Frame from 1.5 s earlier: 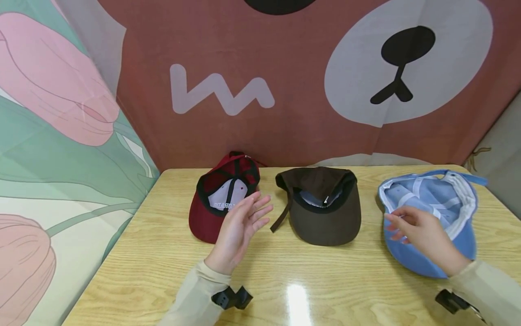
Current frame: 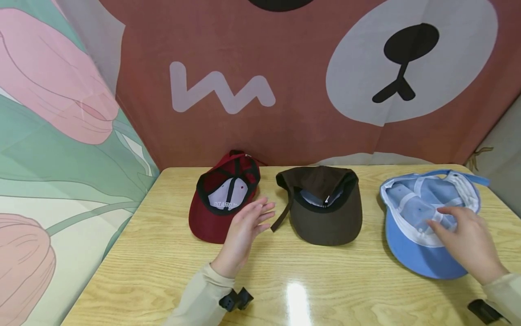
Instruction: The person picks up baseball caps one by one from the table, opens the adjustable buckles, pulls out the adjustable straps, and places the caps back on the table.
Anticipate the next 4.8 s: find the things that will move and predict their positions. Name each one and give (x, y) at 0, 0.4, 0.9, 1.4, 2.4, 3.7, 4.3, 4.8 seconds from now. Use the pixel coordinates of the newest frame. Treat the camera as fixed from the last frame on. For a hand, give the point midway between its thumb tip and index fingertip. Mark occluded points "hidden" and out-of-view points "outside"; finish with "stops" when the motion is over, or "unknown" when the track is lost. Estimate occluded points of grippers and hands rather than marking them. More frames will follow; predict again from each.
light blue baseball cap: (431, 220) (431, 220) (431, 221) (432, 222) (441, 197) (410, 184) (384, 186) (365, 188)
left hand: (267, 203) (268, 205) (269, 205) (268, 206) (269, 205) (273, 208) (284, 208) (294, 208)
right hand: (439, 217) (453, 215) (479, 216) (483, 218) (504, 196) (471, 173) (438, 173) (415, 172)

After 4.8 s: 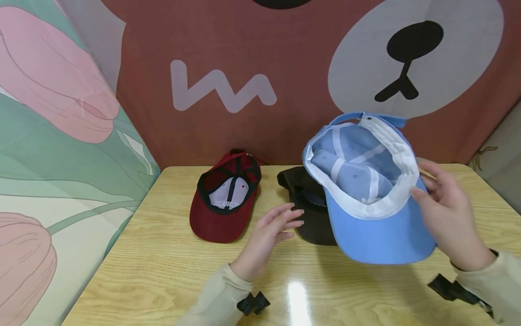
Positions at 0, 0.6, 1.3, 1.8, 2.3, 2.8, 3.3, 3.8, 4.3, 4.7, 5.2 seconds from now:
light blue baseball cap: (368, 187) (346, 192) (324, 200) (313, 193) (306, 189) (320, 188) (327, 190) (324, 194) (318, 199) (310, 203) (309, 213)
left hand: (295, 207) (302, 208) (310, 214) (296, 205) (293, 202) unknown
right hand: (418, 171) (395, 178) (375, 186) (368, 185) (353, 180) (366, 149) (379, 146) (359, 160) (333, 171) (318, 177) (320, 176)

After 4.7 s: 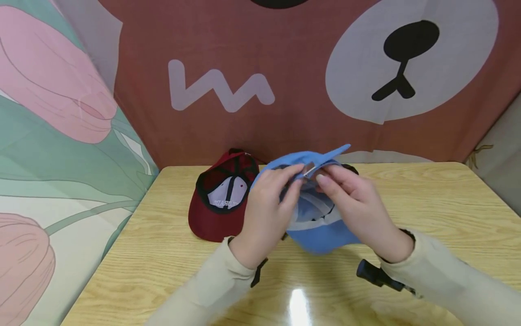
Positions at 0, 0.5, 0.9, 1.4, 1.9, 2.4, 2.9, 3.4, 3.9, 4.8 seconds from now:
light blue baseball cap: (308, 201) (306, 211) (302, 213) (298, 214) (293, 220) (298, 240) (298, 241) (301, 226) (292, 218) (295, 229)
left hand: (307, 175) (297, 170) (301, 178) (296, 173) (291, 180) (286, 197) (282, 198) (287, 179) (288, 168) (290, 174)
right hand: (315, 175) (317, 175) (310, 175) (305, 168) (301, 180) (293, 193) (293, 194) (307, 181) (302, 169) (308, 179)

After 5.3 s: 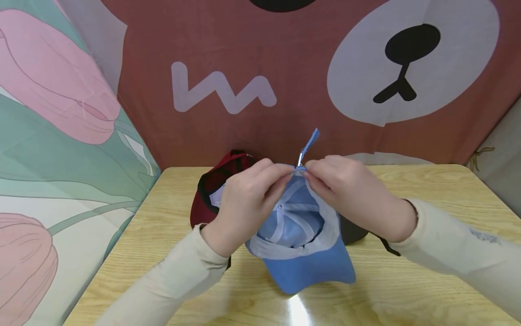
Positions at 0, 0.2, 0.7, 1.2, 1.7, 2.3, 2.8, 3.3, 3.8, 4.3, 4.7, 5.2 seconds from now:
light blue baseball cap: (297, 230) (297, 232) (298, 228) (299, 220) (302, 215) (303, 217) (305, 217) (307, 214) (304, 220) (303, 220) (304, 232) (305, 237)
right hand: (309, 180) (310, 180) (314, 176) (314, 167) (317, 166) (318, 167) (321, 165) (322, 164) (321, 164) (317, 173) (313, 176) (312, 184)

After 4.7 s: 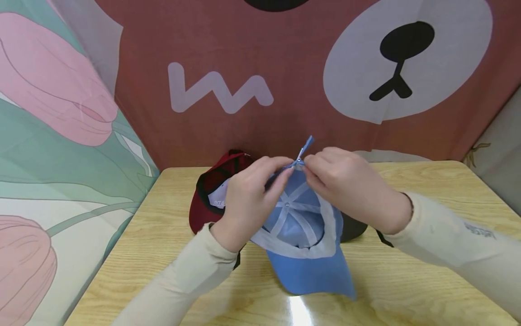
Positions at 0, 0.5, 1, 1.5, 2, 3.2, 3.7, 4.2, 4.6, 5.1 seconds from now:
light blue baseball cap: (300, 228) (302, 234) (302, 234) (302, 223) (302, 217) (307, 204) (303, 195) (307, 198) (303, 194) (303, 191)
left hand: (294, 169) (296, 174) (297, 175) (294, 173) (293, 171) (289, 171) (305, 203) (293, 197) (273, 185) (264, 193)
right hand: (309, 173) (309, 181) (310, 180) (316, 169) (317, 164) (331, 155) (328, 152) (330, 150) (332, 146) (336, 140)

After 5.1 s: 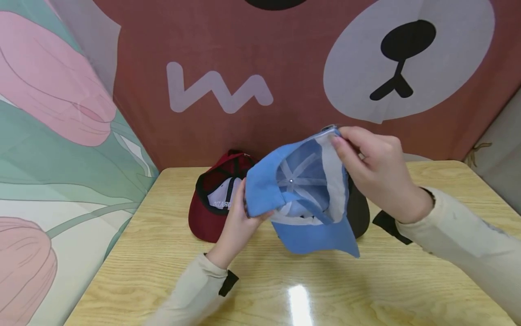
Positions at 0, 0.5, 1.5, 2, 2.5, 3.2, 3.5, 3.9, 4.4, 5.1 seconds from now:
light blue baseball cap: (303, 192) (298, 190) (291, 194) (289, 189) (289, 186) (294, 188) (303, 190) (337, 187) (389, 181) (419, 179)
left hand: (263, 193) (271, 207) (255, 198) (251, 193) (249, 192) (254, 191) (264, 192) (259, 203) (247, 208) (231, 210)
right hand: (337, 141) (342, 142) (336, 178) (340, 199) (337, 218) (342, 232) (354, 235) (380, 236) (416, 234) (437, 232)

